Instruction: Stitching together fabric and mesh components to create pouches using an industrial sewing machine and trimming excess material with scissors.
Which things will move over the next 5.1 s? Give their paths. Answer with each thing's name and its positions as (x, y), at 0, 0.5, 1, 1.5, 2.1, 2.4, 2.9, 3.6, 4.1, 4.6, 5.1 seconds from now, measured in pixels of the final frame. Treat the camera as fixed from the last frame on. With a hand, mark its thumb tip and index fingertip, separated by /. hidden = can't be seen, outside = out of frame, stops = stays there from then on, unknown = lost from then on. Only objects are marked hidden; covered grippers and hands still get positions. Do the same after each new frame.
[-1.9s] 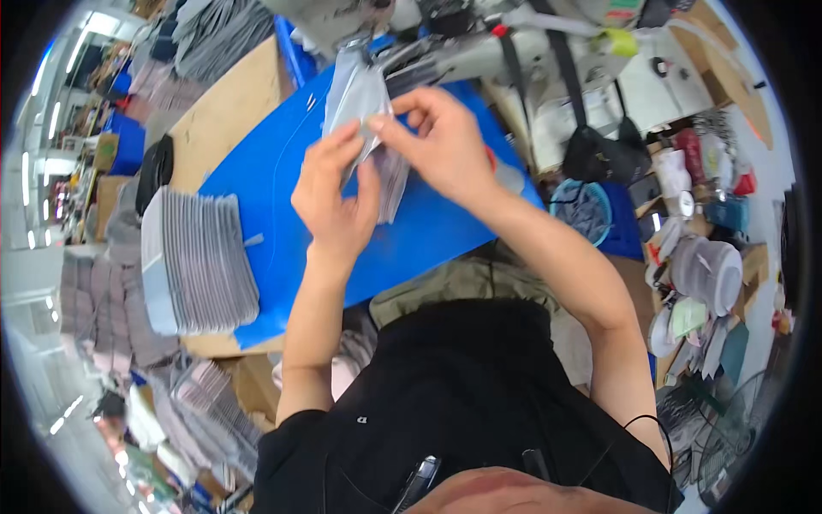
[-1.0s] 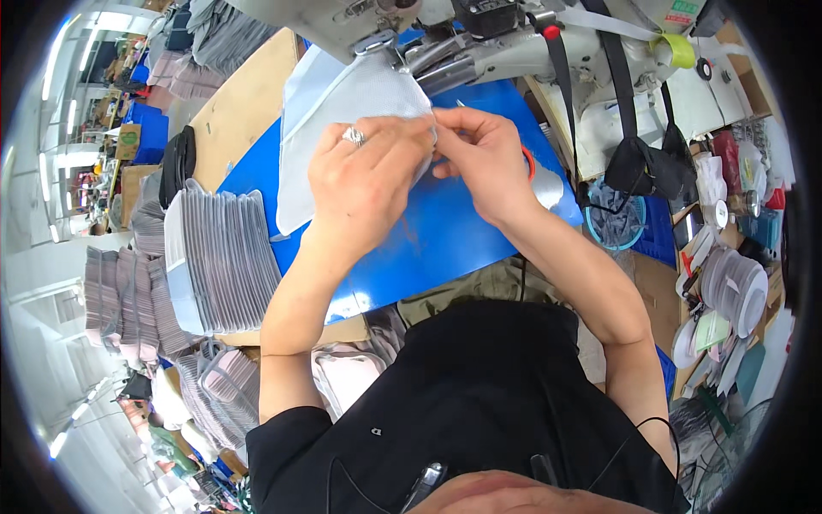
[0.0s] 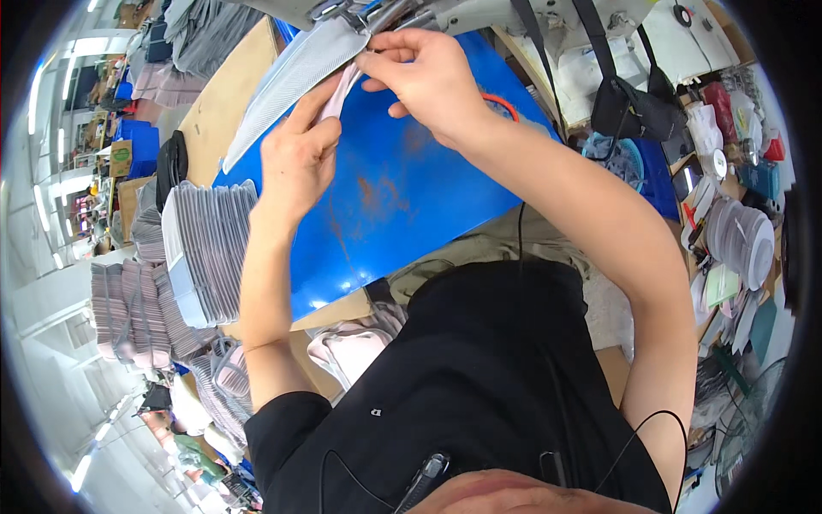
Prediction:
grey and pink mesh pouch: (302, 84) (284, 65) (346, 89) (345, 89) (344, 102) (302, 77) (361, 128) (349, 62) (359, 93) (343, 70) (341, 91)
left hand: (323, 134)/(323, 138) (367, 120)/(370, 120) (316, 97)/(336, 49) (263, 98)/(330, 59) (287, 100)/(343, 47) (353, 107)/(367, 53) (326, 87)/(351, 35) (379, 101)/(380, 54) (411, 140)/(400, 118) (382, 110)/(390, 92) (406, 132)/(360, 94)
right hand: (370, 57)/(371, 57) (365, 68)/(375, 87) (375, 75)/(366, 81) (375, 72)/(368, 60) (375, 60)/(371, 56) (387, 73)/(381, 57) (398, 85)/(387, 57) (404, 100)/(390, 76) (434, 126)/(421, 97) (399, 97)/(394, 92) (362, 57)/(368, 52)

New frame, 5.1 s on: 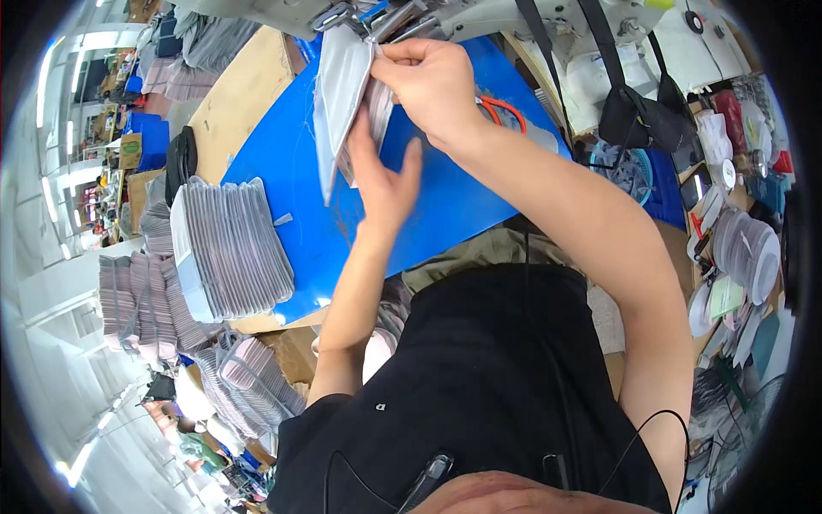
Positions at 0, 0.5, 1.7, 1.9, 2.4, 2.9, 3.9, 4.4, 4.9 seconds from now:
grey and pink mesh pouch: (347, 96) (297, 140) (330, 148) (337, 153) (408, 190) (382, 118) (324, 92) (358, 92) (319, 90)
left hand: (412, 137)/(366, 100) (377, 161)/(393, 134) (299, 104)/(357, 64) (303, 98)/(356, 52) (378, 103)/(373, 79) (449, 180)/(439, 135) (401, 138)/(413, 105) (342, 123)/(343, 67) (292, 141)/(351, 89)
right hand: (368, 63)/(375, 57) (386, 73)/(390, 60) (386, 78)/(381, 64) (381, 70)/(379, 63) (391, 77)/(386, 63) (486, 197)/(466, 160) (417, 112)/(403, 105) (381, 74)/(379, 68) (377, 83)/(386, 60)

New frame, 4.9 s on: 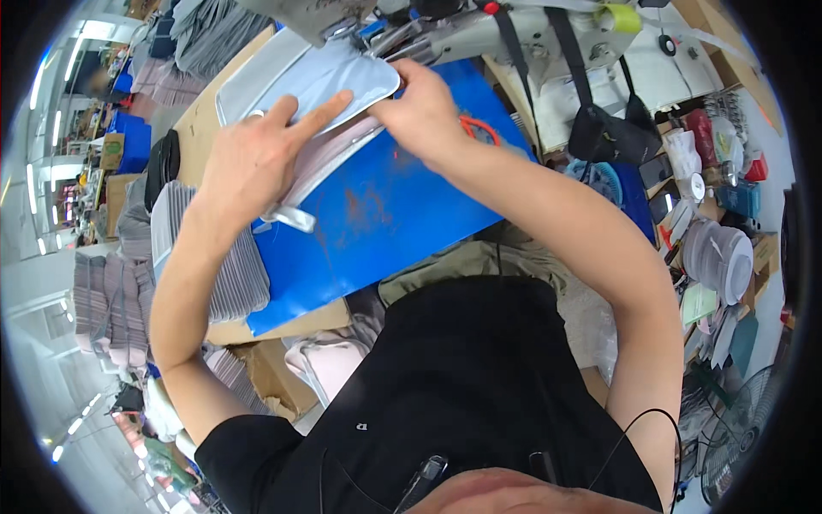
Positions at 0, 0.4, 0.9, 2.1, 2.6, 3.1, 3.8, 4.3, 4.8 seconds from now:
grey and pink mesh pouch: (315, 96) (316, 98) (332, 108) (373, 126) (341, 133) (326, 120) (286, 106) (347, 101) (318, 116)
left hand: (286, 141)/(346, 97) (275, 130)/(340, 95) (294, 118)/(338, 75) (386, 157)/(361, 106) (350, 139)/(346, 141) (393, 153)/(401, 148) (373, 105)/(381, 93) (333, 132)/(328, 75) (307, 133)/(350, 94)
right hand: (367, 96)/(377, 75) (381, 106)/(377, 90) (371, 80)/(373, 76) (428, 147)/(417, 109) (410, 143)/(400, 115) (415, 153)/(398, 134) (384, 97)/(370, 83) (375, 92)/(372, 78) (374, 106)/(375, 82)

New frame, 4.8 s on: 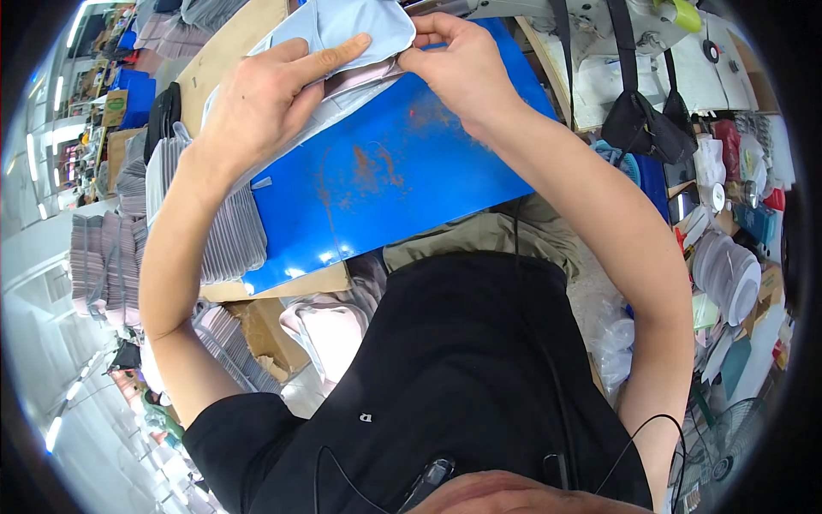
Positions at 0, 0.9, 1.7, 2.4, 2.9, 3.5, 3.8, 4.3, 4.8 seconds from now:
grey and pink mesh pouch: (327, 64) (324, 80) (364, 168) (389, 124) (366, 112) (355, 108) (352, 105) (353, 109) (322, 68)
left hand: (313, 83)/(367, 41) (320, 46)/(374, 20) (402, 61)/(394, 31) (312, 107)/(296, 104) (281, 115)/(271, 106) (264, 103)/(260, 90) (265, 114)/(265, 95) (286, 170)/(271, 141) (258, 104)/(250, 87)
right hand: (394, 57)/(397, 31) (394, 34)/(396, 31) (404, 24)/(399, 24) (427, 89)/(413, 66) (417, 47)/(389, 40) outside (445, 126)/(453, 101) (468, 128)/(444, 104) (429, 43)/(403, 38)

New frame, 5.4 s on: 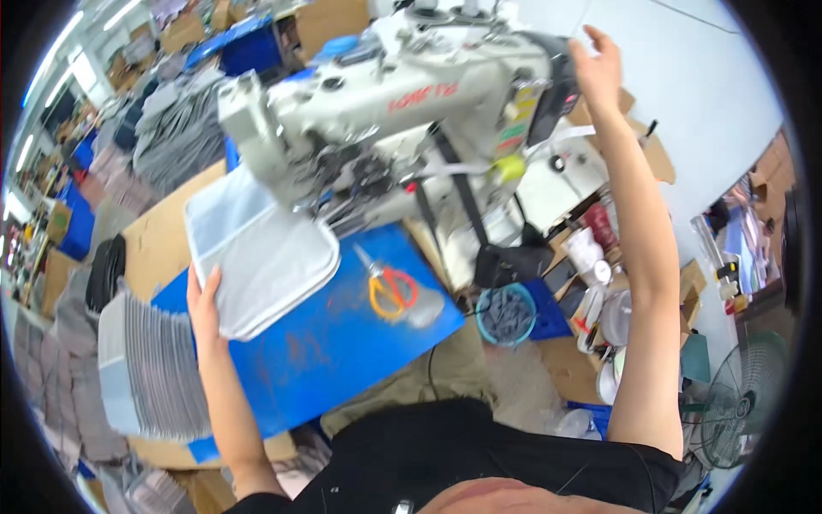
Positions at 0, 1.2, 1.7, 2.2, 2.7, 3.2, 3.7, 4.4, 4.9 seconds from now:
grey and pink mesh pouch: (257, 251) (275, 305) (276, 315) (272, 305) (245, 150) (245, 156) hidden hidden hidden
red and yellow handled scissors: (385, 283) (384, 288) (354, 313) (379, 317) (379, 322) (374, 321) (356, 337) (386, 309) (365, 317)
pink pouch body: (307, 465) (307, 465) (307, 465) (307, 465) (307, 465) (307, 465) (307, 465) (294, 504) (257, 457)
left hand: (216, 269)/(208, 249) (249, 342)/(242, 328) (247, 350)/(237, 336) (243, 329)/(229, 319) (191, 140)/(198, 124) (317, 245)/(314, 232) (329, 253)/(319, 240) (299, 494)/(293, 499) (318, 449)/(309, 447)
right hand: (571, 38)/(590, 27) (398, 327)/(398, 283) (378, 325)/(372, 291) (402, 322)/(402, 298) (413, 339)/(414, 317) (411, 335)/(410, 312) (383, 343)/(382, 313) (413, 300)/(405, 275) (392, 304)/(391, 281)

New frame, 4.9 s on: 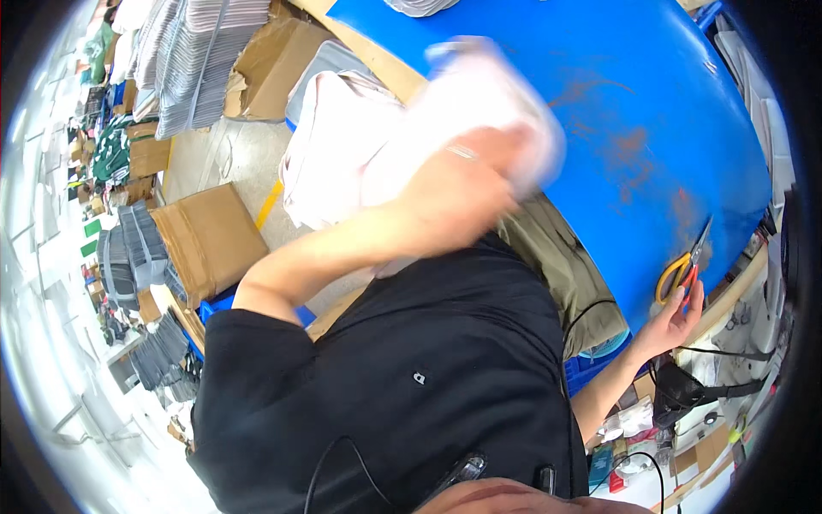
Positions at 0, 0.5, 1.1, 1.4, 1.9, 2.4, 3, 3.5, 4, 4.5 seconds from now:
red and yellow handled scissors: (685, 267) (710, 276) (705, 285) stops
pink pouch body: (462, 128) (615, 201) (587, 207) (588, 211) (600, 221) (588, 197) (579, 190) (597, 252) (642, 176) (635, 145)
grey-blue mesh pocket panel: hidden hidden hidden hidden hidden hidden hidden (645, 79) (574, 263) (584, 210)
left hand: (495, 210)/(495, 194) (593, 145)/(626, 137) (543, 53)/(541, 43) (545, 52)/(541, 46) (547, 64)/(544, 76) (562, 74)/(573, 84) unknown
right hand: (684, 289)/(700, 281) (680, 250)/(698, 242) (654, 266)/(653, 256) (657, 269)/(646, 262) (674, 269)/(662, 256) (634, 228)/(659, 206) (643, 171)/(650, 192) (738, 199)/(706, 165) (645, 283)/(641, 268) (645, 198)/(649, 196)

